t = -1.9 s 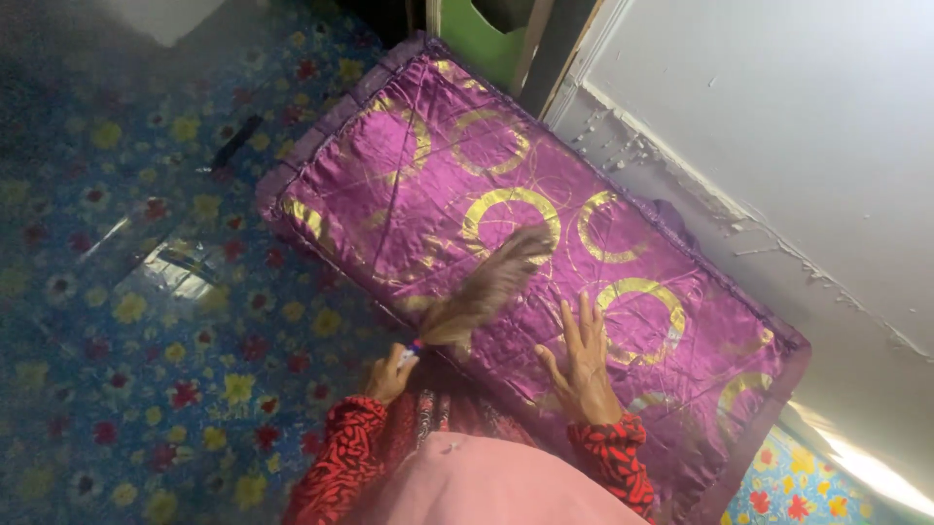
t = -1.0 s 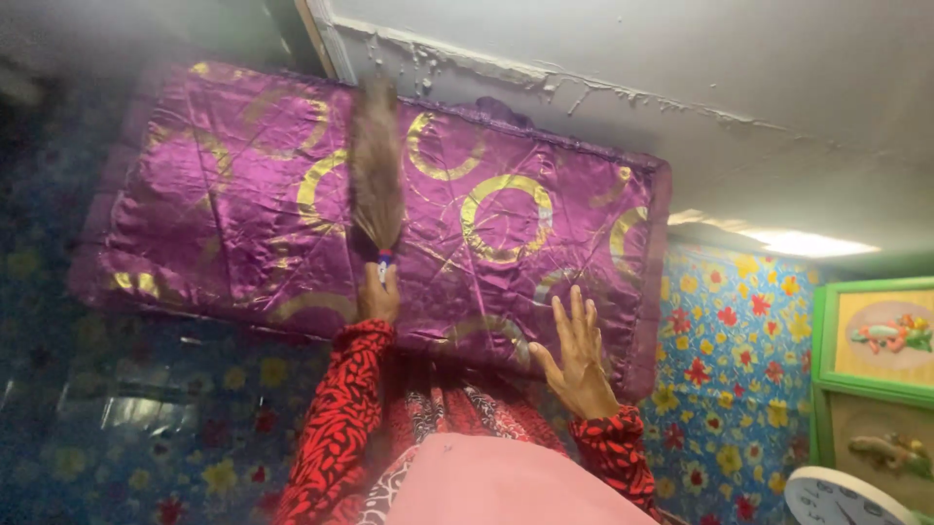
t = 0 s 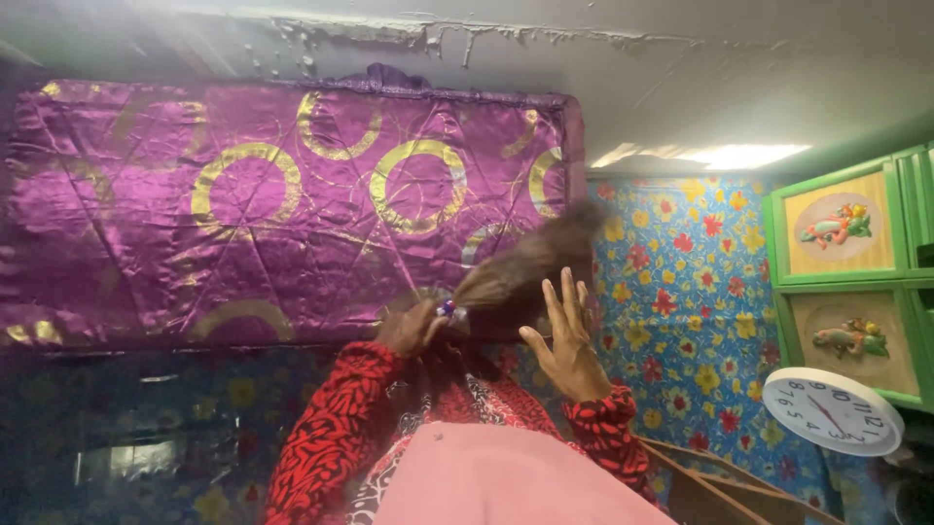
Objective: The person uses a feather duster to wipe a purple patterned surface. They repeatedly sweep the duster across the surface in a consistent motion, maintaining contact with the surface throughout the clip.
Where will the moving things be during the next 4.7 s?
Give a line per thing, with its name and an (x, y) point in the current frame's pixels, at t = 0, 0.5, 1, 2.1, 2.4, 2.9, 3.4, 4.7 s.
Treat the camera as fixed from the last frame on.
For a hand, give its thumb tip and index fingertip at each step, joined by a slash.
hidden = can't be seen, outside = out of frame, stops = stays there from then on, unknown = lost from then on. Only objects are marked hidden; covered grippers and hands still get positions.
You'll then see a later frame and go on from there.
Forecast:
brown feather duster: (514, 270) (479, 360) (383, 290) (6, 293) (249, 198) (82, 186) outside (473, 185)
left hand: (446, 318)/(437, 310) (433, 395)/(422, 386) (375, 380)/(364, 381) (87, 328)/(89, 339) (222, 278)/(205, 276) (139, 273)/(135, 284) (111, 362)/(120, 376) (459, 265)/(446, 262)
right hand: (523, 331)/(544, 283) (466, 329)/(472, 275) (421, 332)/(421, 276) (272, 291)/(263, 235) (247, 278)/(235, 220) (253, 283)/(245, 228) (301, 304)/(288, 249) (513, 344)/(531, 294)

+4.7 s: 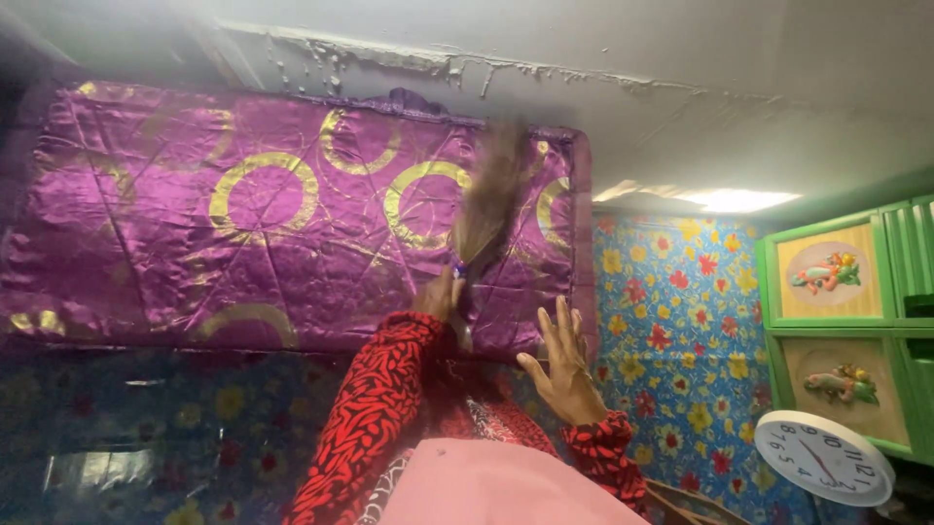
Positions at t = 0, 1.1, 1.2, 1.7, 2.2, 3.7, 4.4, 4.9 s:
brown feather duster: (486, 204) (291, 274) (220, 293) (235, 281) (307, 246) outside (259, 203) (464, 194)
left hand: (467, 280)/(455, 276) (309, 358)/(303, 365) (277, 358)/(274, 367) (242, 362)/(236, 365) (268, 322)/(257, 322) (100, 388)/(105, 400) (302, 284)/(293, 294) (430, 272)/(417, 270)
right hand: (519, 357)/(539, 309) (424, 343)/(424, 288) (415, 341)/(415, 288) (330, 313)/(324, 257) (277, 288)/(276, 234) (300, 311)/(294, 257) (431, 336)/(443, 282) (504, 343)/(523, 294)

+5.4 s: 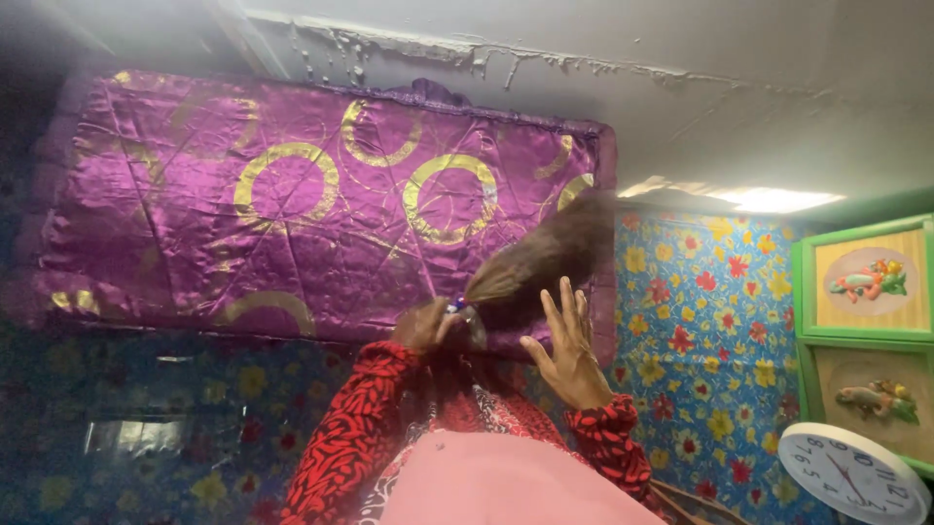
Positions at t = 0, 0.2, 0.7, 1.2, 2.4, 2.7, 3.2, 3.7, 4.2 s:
brown feather duster: (525, 262) (350, 220) (377, 252) (381, 254) (235, 206) (32, 334) (175, 283) (314, 243) (394, 218)
left hand: (460, 319)/(450, 309) (376, 303)/(369, 311) (365, 340)/(354, 340) (349, 333)/(338, 325) (228, 296)/(216, 297) (118, 381)/(117, 387) (192, 367)/(184, 369) (275, 317)/(261, 318) (347, 296)/(339, 288)
right hand: (523, 342)/(541, 294) (512, 339)/(528, 288) (449, 327)/(452, 273) (386, 314)/(384, 261) (272, 280)/(273, 228) (247, 291)/(248, 238) (249, 302)/(252, 245) (302, 295)/(302, 240) (374, 296)/(391, 245)

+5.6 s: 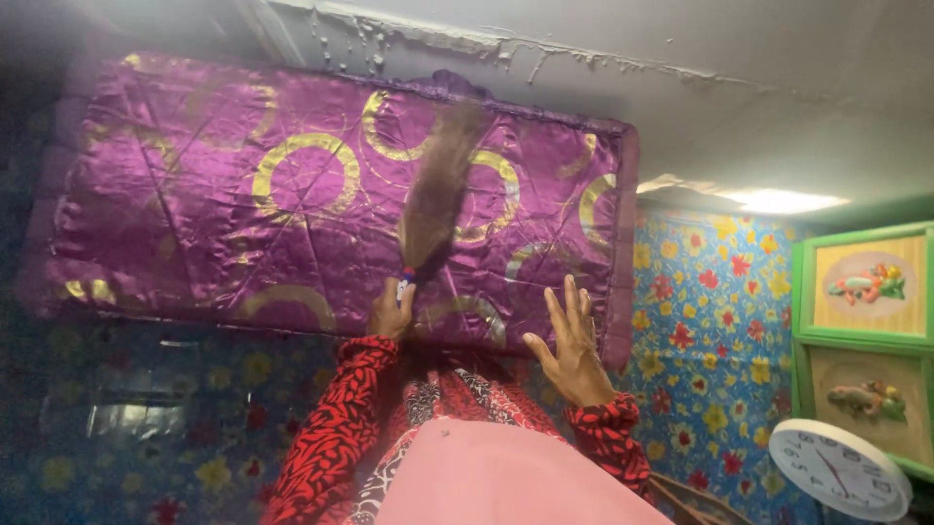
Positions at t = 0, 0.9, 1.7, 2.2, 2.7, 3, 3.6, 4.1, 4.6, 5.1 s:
brown feather duster: (435, 197) (430, 270) (258, 242) (292, 201) (228, 204) (16, 324) (98, 296) (404, 244) (516, 269) (585, 295)
left hand: (413, 286)/(403, 283) (396, 354)/(383, 352) (246, 333)/(238, 334) (255, 280)/(243, 271) (215, 300)/(206, 301) (115, 369)/(120, 378) (174, 355)/(179, 362) (346, 316)/(335, 306) (452, 303)/(444, 285) (502, 323)/(497, 311)
right hand: (526, 339)/(545, 291) (451, 329)/(454, 275) (324, 315)/(323, 260) (295, 301)/(298, 247) (281, 306)/(284, 251) (274, 317)/(275, 263) (335, 332)/(335, 278) (416, 337)/(421, 284) (490, 350)/(502, 300) (526, 353)/(543, 307)

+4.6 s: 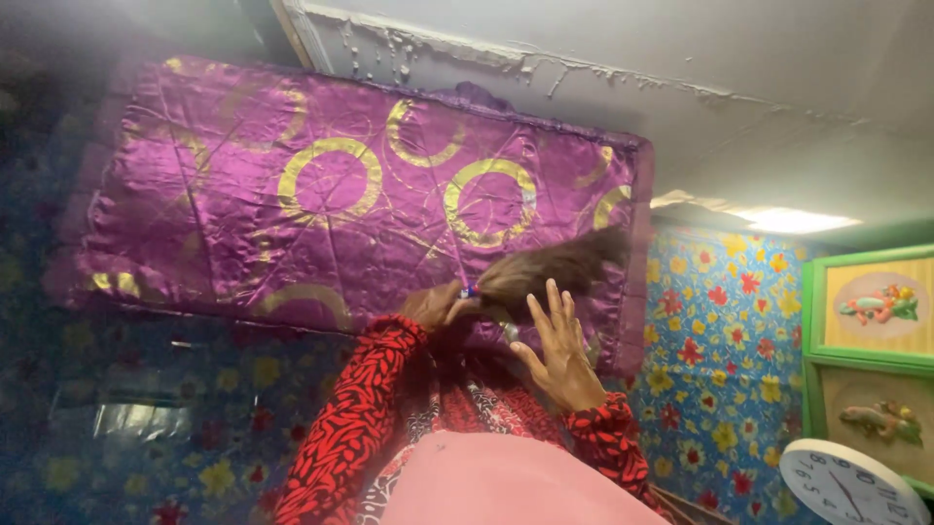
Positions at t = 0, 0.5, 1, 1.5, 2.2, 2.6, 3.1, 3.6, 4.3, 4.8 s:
brown feather duster: (537, 273) (605, 300) (479, 277) (297, 274) (144, 332) (321, 239) (337, 188) (258, 191) (333, 287) (387, 302)
left hand: (474, 305)/(465, 287) (522, 326)/(516, 314) (451, 365)/(437, 363) (347, 345)/(345, 354) (222, 369)/(228, 380) (301, 320)/(291, 321) (300, 262)/(288, 262) (253, 286)/(244, 289) (312, 379)/(302, 380) (363, 388)/(351, 386)
right hand: (514, 349)/(526, 300) (549, 354)/(566, 308) (534, 349)/(544, 300) (500, 354)/(499, 303) (426, 334)/(423, 282) (377, 306)/(375, 251) (357, 286)/(358, 236) (347, 298)/(348, 246) (360, 341)/(355, 286) (412, 366)/(405, 312)

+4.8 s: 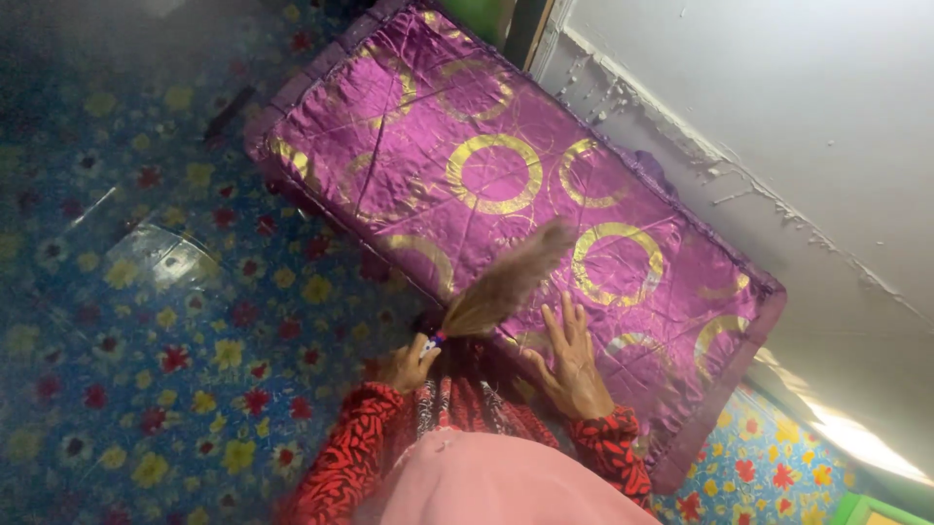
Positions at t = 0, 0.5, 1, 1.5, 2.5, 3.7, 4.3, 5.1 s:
brown feather duster: (499, 289) (448, 239) (481, 220) (590, 226) (667, 356) (573, 270) (516, 169) (287, 162)
left hand: (440, 349)/(428, 341) (429, 328)/(417, 325) (471, 304)/(461, 303) (548, 295)/(534, 291) (577, 365)/(581, 346) (500, 303)/(488, 295) (459, 214)/(445, 211) (311, 233)/(308, 245)
right hand: (524, 355)/(542, 306) (556, 390)/(579, 341) (585, 407)/(612, 365) (614, 420)/(649, 383) (632, 429)/(666, 397) (548, 324)/(572, 283) (532, 296)/(560, 253) (508, 292)/(532, 249)

